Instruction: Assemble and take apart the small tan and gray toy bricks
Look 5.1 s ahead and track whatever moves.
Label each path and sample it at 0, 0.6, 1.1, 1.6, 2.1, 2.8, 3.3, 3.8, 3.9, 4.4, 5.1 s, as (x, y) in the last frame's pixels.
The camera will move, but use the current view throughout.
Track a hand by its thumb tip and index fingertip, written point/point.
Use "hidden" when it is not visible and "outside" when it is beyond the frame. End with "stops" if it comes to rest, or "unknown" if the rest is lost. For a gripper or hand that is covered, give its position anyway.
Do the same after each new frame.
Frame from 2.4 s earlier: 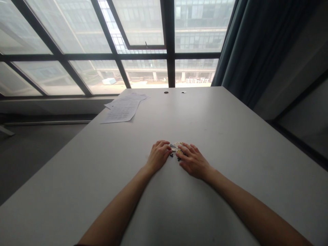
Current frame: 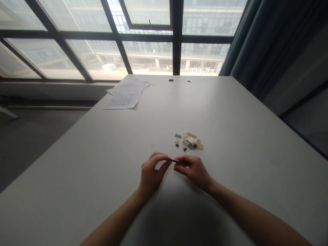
narrow gray plate: (174, 161) (174, 161) (174, 162) (164, 156) stops
long narrow tan plate: hidden hidden hidden hidden hidden hidden hidden hidden hidden (190, 133) (189, 142)
left hand: (170, 161)/(170, 160) (171, 163)/(170, 161) (172, 164)/(171, 163) (164, 159)/(163, 159) (164, 159)/(164, 151) (164, 161)/(166, 152) (165, 161)/(166, 153) (165, 161)/(167, 156) (165, 161)/(167, 155) (164, 161)/(167, 154) (171, 162)/(171, 153)
right hand: (174, 167)/(173, 162) (179, 163)/(178, 161) (178, 163)/(177, 162) (180, 161)/(178, 157) (184, 155)/(182, 150) (195, 136)/(191, 132) (193, 134)/(192, 133) (189, 133)/(189, 133) (189, 133)/(189, 133) (190, 134)/(189, 132) (189, 142)/(189, 141)

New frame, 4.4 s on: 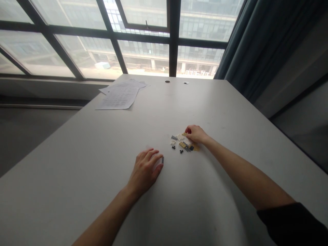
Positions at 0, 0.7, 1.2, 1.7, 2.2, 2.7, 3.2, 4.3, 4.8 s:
long narrow tan plate: (187, 135) (186, 144) (183, 165) (182, 166) (181, 164) (182, 165) (177, 167) (178, 167) (179, 165)
left hand: (160, 164)/(163, 157) (168, 165)/(168, 156) (182, 170)/(183, 158) (180, 169)/(180, 159) (174, 164)/(175, 165) (176, 166)/(176, 171) (173, 162)/(172, 167) (179, 174)/(181, 173) (178, 174)/(182, 170)
right hand: (187, 136)/(185, 135) (186, 144)/(186, 143) (184, 162)/(183, 157) (183, 166)/(181, 160) (185, 162)/(183, 163) (186, 157)/(186, 169) (177, 171)/(177, 179) (179, 160)/(175, 161) (192, 143)/(190, 141)

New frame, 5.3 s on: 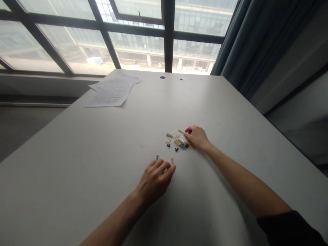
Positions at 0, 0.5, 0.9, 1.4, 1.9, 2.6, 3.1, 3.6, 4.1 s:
long narrow tan plate: (182, 133) (184, 130) (173, 167) (175, 167) (174, 169) (174, 169) (174, 169) (178, 162) (176, 164)
left hand: (172, 172)/(176, 169) (169, 167)/(173, 165) (168, 167)/(171, 164) (171, 169)/(171, 168) (170, 170)/(167, 175) (171, 169)/(169, 169) (170, 168)/(174, 162) (173, 169)/(175, 167) (174, 169)/(174, 168)
right hand: (186, 134)/(186, 133) (188, 130)/(186, 132) (176, 166)/(176, 170) (179, 161)/(177, 165) (178, 165)/(177, 171) (176, 168)/(177, 170) (176, 171)/(172, 161) (179, 166)/(175, 160) (181, 168)/(177, 165)

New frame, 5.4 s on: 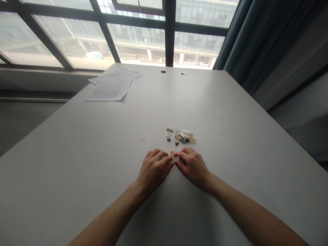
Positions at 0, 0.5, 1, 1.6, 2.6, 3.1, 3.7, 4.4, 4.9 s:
gray wedge plate: (170, 130) (170, 130) (168, 129) (169, 131) (189, 143) (185, 147) (183, 152) (193, 163) (193, 157)
left hand: (173, 162)/(173, 161) (169, 156)/(169, 151) (166, 128)/(169, 128) (165, 131)/(166, 130) (185, 148)/(181, 146) (180, 147)/(181, 145) (176, 144)/(175, 152) (183, 159)/(179, 161) (189, 172)/(191, 163)
right hand: (176, 161)/(174, 156) (185, 151)/(183, 148) (191, 147)/(188, 145) (200, 140)/(197, 140) (190, 148)/(189, 139) (186, 148)/(185, 148) (185, 147)/(182, 156) (191, 160)/(192, 161) (191, 157)/(190, 154)

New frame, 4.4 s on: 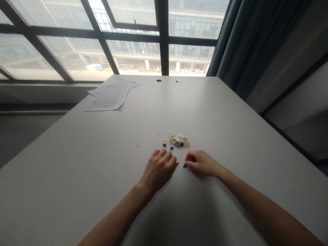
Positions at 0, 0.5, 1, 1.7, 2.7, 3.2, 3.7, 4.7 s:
gray wedge plate: (185, 165) (185, 160) stops
dark square brick: (181, 144) (181, 144) (181, 144) (181, 144) (174, 133) (166, 150) (182, 167) (182, 167)
left hand: (178, 163)/(174, 165) (185, 176)/(186, 167) (176, 159)/(175, 154) (171, 140)/(172, 137) (175, 135)/(176, 132) (166, 148)/(167, 146) (183, 165)/(180, 169) (178, 163)/(179, 174)
right hand: (186, 163)/(187, 165) (187, 161)/(185, 158) (190, 163)/(185, 158) (187, 165)/(184, 158) (187, 165)/(185, 158) (187, 162)/(184, 154) (182, 171)/(181, 166) (185, 166)/(182, 171)

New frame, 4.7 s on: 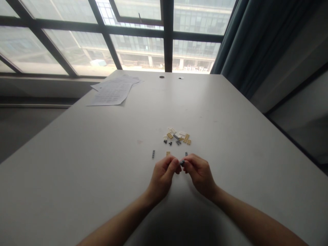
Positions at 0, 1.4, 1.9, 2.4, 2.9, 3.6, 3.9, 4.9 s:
dark square brick: (182, 163) (195, 153) stops
wide tan plate: (187, 137) (187, 137) (187, 137) (187, 137) (189, 135) (178, 163) (181, 166) (176, 171)
left hand: (178, 160)/(178, 170) (177, 168)/(183, 167) (176, 168)/(180, 166) (182, 146)/(187, 135) (187, 141)/(191, 133) (174, 162)/(184, 165) (175, 165)/(178, 164) (172, 166)/(172, 163)
right hand: (185, 162)/(181, 167) (197, 155)/(193, 153) (199, 156)/(197, 156) (201, 145)/(201, 145) (207, 140)/(206, 140) (187, 165)/(181, 162) (185, 161)/(182, 162) (182, 176)/(178, 175)

